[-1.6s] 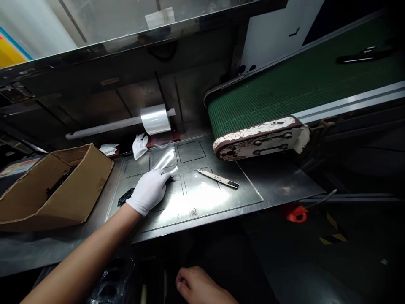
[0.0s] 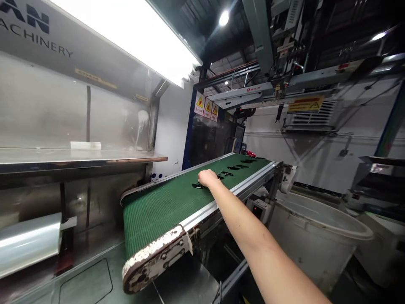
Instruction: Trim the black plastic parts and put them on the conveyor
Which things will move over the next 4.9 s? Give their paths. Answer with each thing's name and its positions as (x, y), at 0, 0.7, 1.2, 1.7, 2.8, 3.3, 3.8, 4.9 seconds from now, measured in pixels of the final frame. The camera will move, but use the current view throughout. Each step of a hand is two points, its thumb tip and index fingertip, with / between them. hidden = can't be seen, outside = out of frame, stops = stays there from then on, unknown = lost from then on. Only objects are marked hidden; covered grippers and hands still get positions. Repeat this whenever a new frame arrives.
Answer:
black plastic part: (201, 185) (179, 192) hidden hidden hidden hidden hidden hidden
right hand: (196, 180)/(198, 176) (181, 191)/(182, 191) outside unknown

